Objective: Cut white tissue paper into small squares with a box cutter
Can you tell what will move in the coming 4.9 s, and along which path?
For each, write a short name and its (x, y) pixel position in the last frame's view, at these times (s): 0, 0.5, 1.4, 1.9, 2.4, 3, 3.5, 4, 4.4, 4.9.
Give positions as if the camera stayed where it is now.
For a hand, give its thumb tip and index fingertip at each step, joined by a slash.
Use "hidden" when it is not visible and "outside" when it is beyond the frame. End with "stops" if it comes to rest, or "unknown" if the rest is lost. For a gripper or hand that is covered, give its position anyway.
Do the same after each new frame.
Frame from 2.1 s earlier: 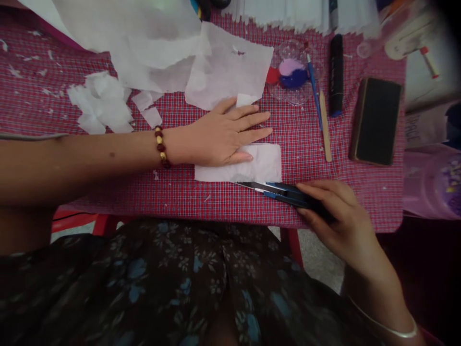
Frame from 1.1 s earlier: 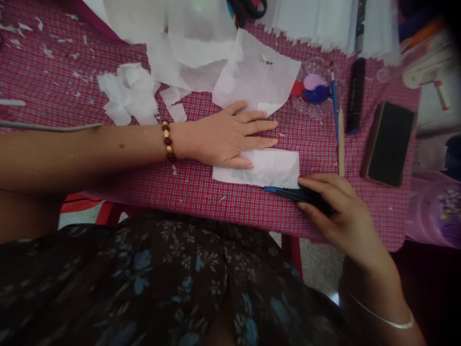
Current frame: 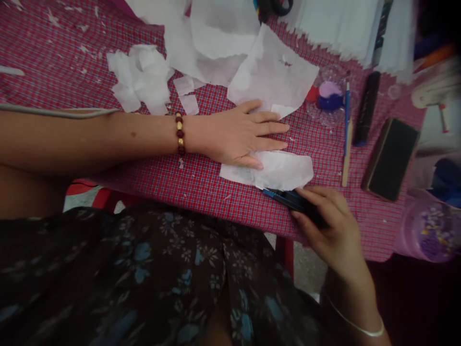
blue and black box cutter: (288, 200) (279, 191) (274, 197) (261, 207) (322, 193) (319, 183) (319, 184) (320, 184) (325, 187) (325, 187)
wide white tissue piece: (270, 168) (270, 168) (270, 168) (270, 168) (270, 168) (282, 169) (211, 145) (131, 118) stops
left hand: (261, 168)/(285, 147) (262, 167)/(285, 148) (261, 167)/(285, 148) (261, 167)/(286, 148) (273, 131)/(287, 123) (267, 184)/(265, 173) unknown
right hand: (296, 210)/(293, 188) (285, 202)/(280, 184) (282, 207)/(276, 185) (271, 226)/(272, 202) (321, 219)/(340, 199) (319, 203)/(331, 188) (319, 204)/(331, 188) (307, 204)/(316, 187) (299, 191)/(293, 191) (302, 199)/(297, 200)

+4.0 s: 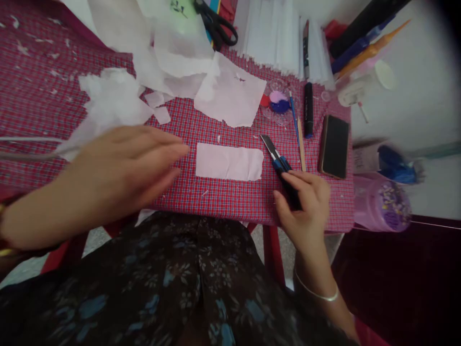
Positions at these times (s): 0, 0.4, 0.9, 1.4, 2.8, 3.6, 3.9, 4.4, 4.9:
narrow white tissue strip: (229, 162) (238, 163) (242, 165) (253, 177) (221, 191) (223, 190) (221, 190) (223, 190) (241, 193)
left hand: (170, 180)/(192, 158) (222, 190)/(231, 169) (227, 172)/(226, 171) (235, 172)/(229, 177) unknown
right hand: (276, 190)/(279, 173) (267, 179)/(262, 180) (270, 186)/(266, 187) (264, 203)/(265, 179) (255, 205)/(255, 208) (250, 196)/(257, 205) (255, 194)/(257, 196) (242, 218)/(236, 201) (287, 215)/(284, 205)

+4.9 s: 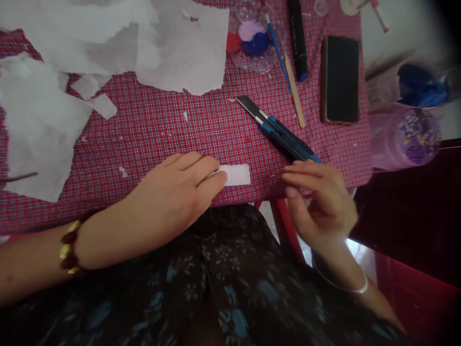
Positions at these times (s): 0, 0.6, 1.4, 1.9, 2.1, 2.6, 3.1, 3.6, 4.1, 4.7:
blue and black box cutter: (282, 136) (296, 144) (279, 188) (278, 191) (278, 198) (280, 201) (279, 198) (278, 192) (275, 210) (277, 197)
narrow white tissue strip: (230, 175) (236, 176) (239, 177) (210, 183) stops
left hand: (211, 189)/(215, 183) (236, 174)/(226, 179) (236, 183)/(240, 176) (233, 202)/(249, 171) (234, 201)/(249, 170) (252, 168)/(264, 134) (257, 172)/(279, 148) (261, 172)/(279, 148) (259, 171)/(279, 147) (265, 175)/(279, 147)
right hand: (287, 187)/(279, 177) (293, 163)/(296, 130) (293, 199)/(280, 179) (291, 203)/(277, 179) (291, 213)/(279, 187) (292, 217)/(282, 191) (293, 213)/(283, 187) (291, 202)/(277, 180) (285, 221)/(274, 194) (289, 205)/(276, 183)

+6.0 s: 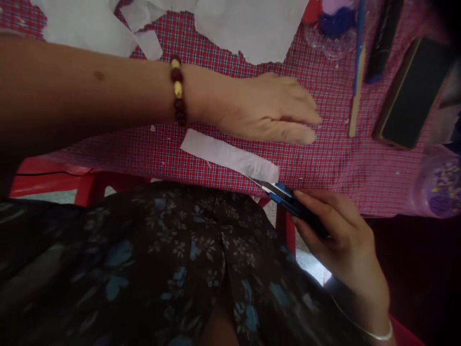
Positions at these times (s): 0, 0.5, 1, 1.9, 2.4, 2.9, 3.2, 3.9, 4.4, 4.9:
blue and black box cutter: (290, 202) (293, 199) (277, 198) (283, 202) (272, 191) (265, 205) (266, 205) (262, 209) (266, 206) (253, 200)
left hand: (306, 141)/(312, 125) (262, 157)/(293, 131) (266, 160)/(294, 130) (239, 149)/(272, 126) (238, 150)/(274, 127) (245, 156)/(273, 126) (252, 153)/(273, 125) (248, 165)/(279, 136) (255, 158)/(274, 136) (248, 167)/(277, 134)
right hand: (296, 216)/(295, 191) (295, 210)/(293, 183) (279, 209)/(273, 179) (286, 213)/(284, 185) (277, 202)/(266, 176) (270, 215)/(261, 191) (271, 213)/(264, 189) (268, 225)/(265, 196) (272, 217)/(266, 192) (259, 213)/(251, 186)

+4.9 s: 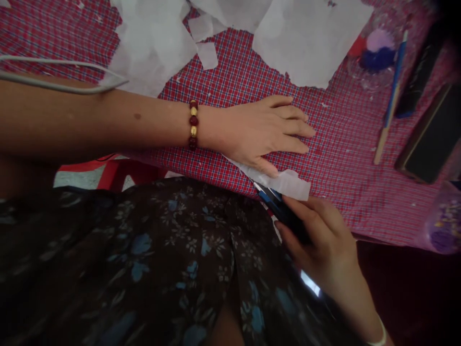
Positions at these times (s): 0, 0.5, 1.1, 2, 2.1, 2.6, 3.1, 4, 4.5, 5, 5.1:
blue and black box cutter: (281, 210) (280, 216) (275, 204) (265, 204) (264, 202) (254, 196) (306, 205) (337, 183) stops
narrow white tissue strip: (268, 180) (268, 180) (268, 180) (268, 180) (268, 180) (268, 180) (268, 180) (274, 161) outside outside outside
left hand: (275, 178)/(306, 151) (286, 168)/(312, 141) (267, 151)/(291, 132) (251, 161)/(291, 131) (250, 160)/(290, 130) (247, 164)/(291, 131) (271, 123)/(292, 107) (258, 118)/(266, 115) outside outside outside
right hand: (281, 222)/(281, 196) (280, 227)/(282, 202) (275, 214)/(274, 188) (266, 219)/(265, 191) (265, 216)/(264, 189) (257, 212)/(254, 183) (300, 219)/(313, 190) (358, 139)/(367, 82) (277, 56)/(278, 39) (372, 44)/(348, 27) (357, 68)/(335, 58)

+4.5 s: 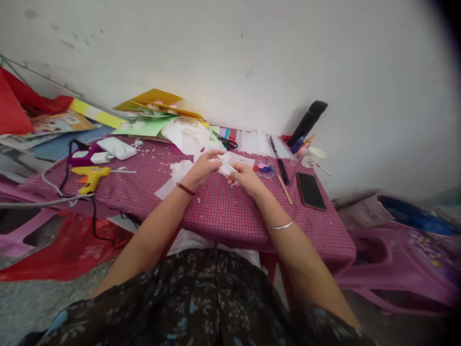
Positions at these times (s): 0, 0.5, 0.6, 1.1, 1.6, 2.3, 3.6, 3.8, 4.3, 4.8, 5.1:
narrow white tissue strip: (226, 165) (224, 160) (210, 157) (209, 157) (198, 148) (225, 167) (220, 175) (220, 174) (230, 179) (157, 166) (135, 186)
left hand: (223, 166)/(223, 156) (201, 152)/(197, 143) (201, 151)/(197, 143) (203, 154)/(200, 150) (204, 143)/(203, 147) (230, 157)/(227, 169) (229, 160)/(224, 178) (221, 154)/(228, 174) (243, 190)/(240, 183) (165, 172)/(160, 164) (173, 182)/(166, 178)
right hand: (227, 175)/(226, 171) (252, 169)/(246, 167) (254, 174)/(248, 173) (247, 194)/(241, 194) (243, 201)/(238, 198) (235, 165)/(235, 168) (231, 171)/(234, 176) (233, 169)/(234, 174) (234, 169)/(237, 174) (249, 180)/(248, 181) (259, 199)/(258, 196)

